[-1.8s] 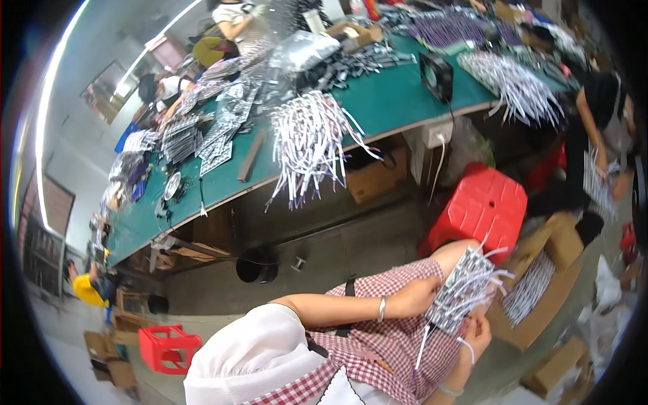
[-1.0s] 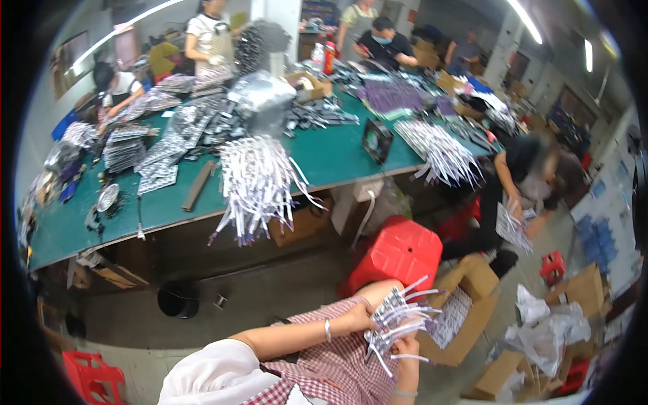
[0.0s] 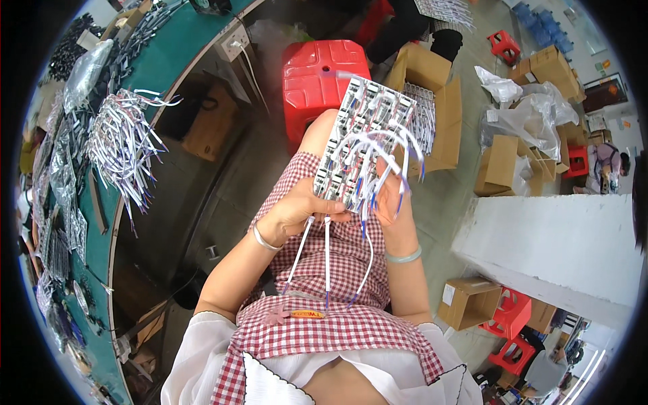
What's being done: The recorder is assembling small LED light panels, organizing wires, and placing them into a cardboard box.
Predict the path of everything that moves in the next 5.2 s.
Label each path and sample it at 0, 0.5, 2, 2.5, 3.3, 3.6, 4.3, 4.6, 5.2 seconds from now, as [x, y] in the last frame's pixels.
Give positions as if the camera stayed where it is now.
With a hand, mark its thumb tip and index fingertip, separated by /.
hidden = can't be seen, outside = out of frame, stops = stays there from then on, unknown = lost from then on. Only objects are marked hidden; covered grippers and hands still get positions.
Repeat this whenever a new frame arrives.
narrow white circuit panel with wires: [362, 145] [360, 144] [393, 110] [378, 122] [394, 117] [388, 119] [384, 122] [384, 120] [380, 131]
left hand: [345, 207]/[351, 191] [333, 200]/[338, 205] [368, 154]/[368, 120] [349, 201]/[355, 194] [355, 204]/[367, 212] [343, 218]/[356, 224] [269, 140]/[280, 137] [352, 125]/[366, 125] [343, 171]/[352, 157]
right hand: [377, 161]/[380, 133] [380, 149]/[379, 132] [390, 140]/[394, 122] [393, 131]/[385, 117] [400, 136]/[396, 121] [412, 133]/[402, 118] [414, 144]/[408, 124] [390, 149]/[384, 134] [399, 145]/[389, 131]

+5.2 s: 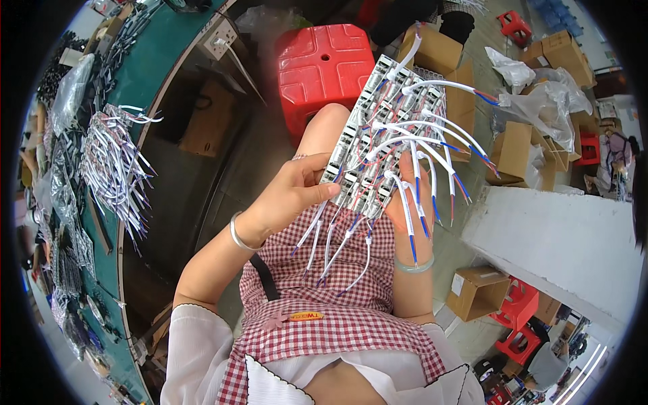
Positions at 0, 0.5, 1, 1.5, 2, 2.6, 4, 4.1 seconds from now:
narrow white circuit panel with wires: [383, 139] [370, 141] [381, 131] [371, 136] [380, 133] [384, 132] [388, 120] [388, 121]
left hand: [342, 189]/[352, 169] [323, 171]/[333, 158] [358, 173]/[360, 147] [351, 184]/[347, 166] [355, 175]/[354, 161] [324, 190]/[336, 187] [377, 191]/[358, 118] [376, 195]/[356, 117]
right hand: [405, 153]/[394, 135] [394, 156]/[385, 135] [392, 154]/[386, 131] [398, 148]/[384, 133] [398, 154]/[390, 135] [412, 142]/[395, 130] [392, 154]/[380, 136] [393, 153]/[380, 135]

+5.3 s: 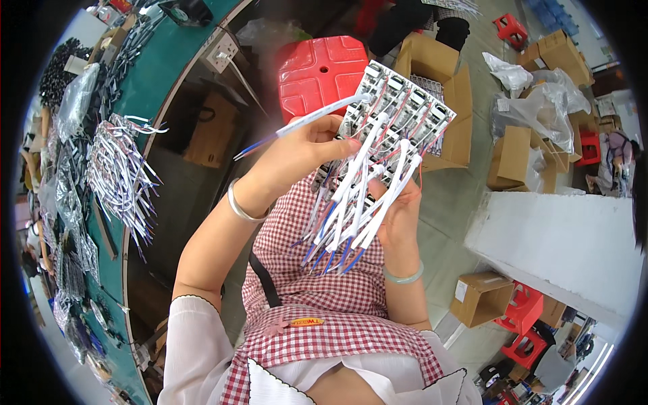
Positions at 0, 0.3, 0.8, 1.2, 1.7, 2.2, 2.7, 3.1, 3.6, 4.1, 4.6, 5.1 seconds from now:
narrow white circuit panel with wires: [383, 140] [373, 143] [374, 139] [370, 144] [366, 147] [364, 148] [364, 142] [364, 143] [361, 150] [357, 150] [352, 153] [351, 157]
left hand: [356, 143]/[354, 134] [344, 160]/[350, 139] [358, 139]/[357, 135] [363, 166]/[356, 134] [352, 147]/[343, 126] [342, 140]/[339, 126] [367, 171]/[350, 130] [366, 169]/[350, 130] [358, 176]/[336, 119] [355, 170]/[336, 136] [352, 176]/[338, 124] [353, 173]/[341, 145]
right hand: [368, 182]/[380, 150] [398, 171]/[389, 140] [366, 181]/[374, 154] [369, 173]/[375, 144] [371, 176]/[374, 151] [375, 179]/[377, 153] [371, 184]/[369, 156] [370, 182]/[368, 156] [367, 183]/[364, 160] [382, 165]/[372, 134] [372, 182]/[362, 158] [371, 178]/[362, 159]

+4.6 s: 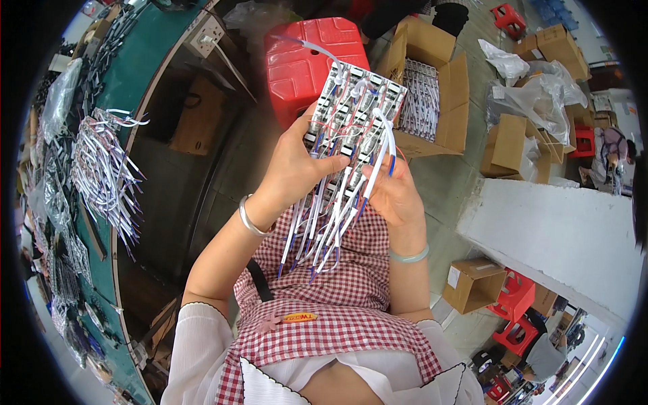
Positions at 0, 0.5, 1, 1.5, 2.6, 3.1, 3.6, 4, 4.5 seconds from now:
narrow white circuit panel with wires: [346, 141] [345, 145] [333, 143] [338, 142] [343, 150] [342, 152] [346, 154] [349, 155] [344, 160]
left hand: [346, 165]/[330, 110] [347, 162]/[334, 131] [335, 158]/[322, 134] [340, 164]/[321, 131] [341, 177]/[327, 141] [344, 178]/[331, 153] [321, 105]/[332, 108] [356, 139]/[347, 121] [346, 153]/[340, 128]
right hand: [367, 171]/[357, 146] [366, 167]/[356, 147] [370, 146]/[367, 137] [374, 125]/[363, 120] [373, 127]/[369, 114] [352, 143]/[353, 126] [356, 143]/[356, 125] [360, 146]/[360, 125] [357, 149]/[355, 133]

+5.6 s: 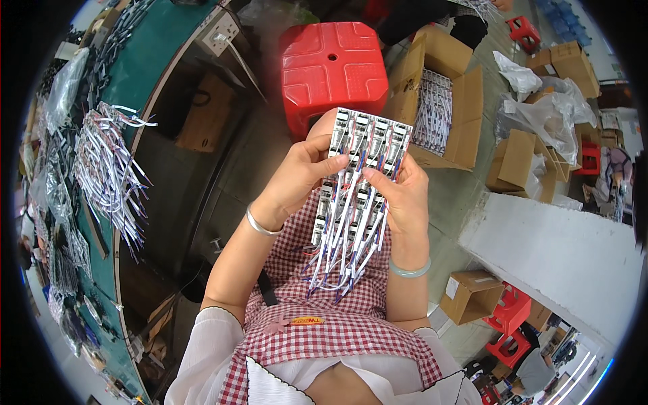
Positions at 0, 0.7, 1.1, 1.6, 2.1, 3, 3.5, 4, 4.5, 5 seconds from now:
narrow white circuit panel with wires: [359, 179] [355, 180] [366, 171] [379, 145] [284, 132] [95, 163] [100, 143] [93, 140] stops
left hand: [348, 157]/[354, 144] [343, 160]/[346, 147] [348, 211]/[351, 195] [349, 216]/[352, 206] [282, 201]/[288, 187] [103, 186]/[104, 178] [88, 175]/[74, 165] [76, 180]/[71, 173] [302, 191]/[313, 180] [302, 195]/[311, 179]
right hand: [364, 172]/[371, 149] [349, 214]/[354, 193] [356, 207]/[363, 185] [370, 174]/[379, 155] [293, 206]/[298, 178] [120, 165]/[121, 156] [121, 201]/[115, 171] [401, 143]/[396, 141] [434, 128]/[436, 127] [434, 110]/[447, 114]

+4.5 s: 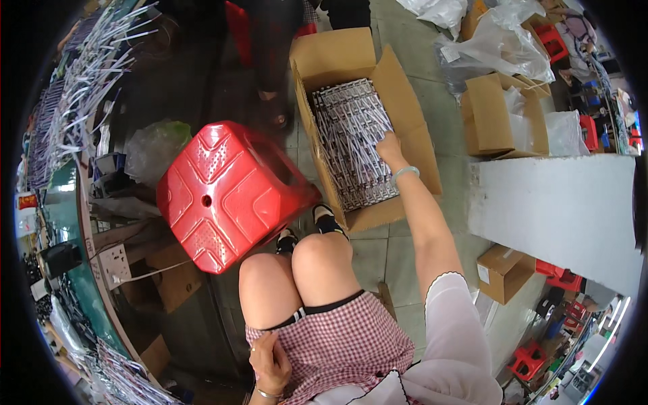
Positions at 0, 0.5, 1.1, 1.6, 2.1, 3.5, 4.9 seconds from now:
wide white circuit panel with wires: [354, 135] [352, 135] [352, 134] [357, 130] [372, 101] [264, 383] [264, 375]
left hand: [272, 344]/[274, 335] [275, 348]/[272, 335] [277, 342]/[273, 332] [279, 341]/[274, 329] [282, 332]/[280, 323] [264, 351]/[270, 341] [276, 362]/[278, 351]
right hand: [380, 145]/[382, 140] [370, 119]/[387, 112] [364, 120]/[387, 108] [367, 118]/[383, 110] [388, 94]/[396, 87] [356, 320]/[338, 322] [360, 323]/[349, 322]

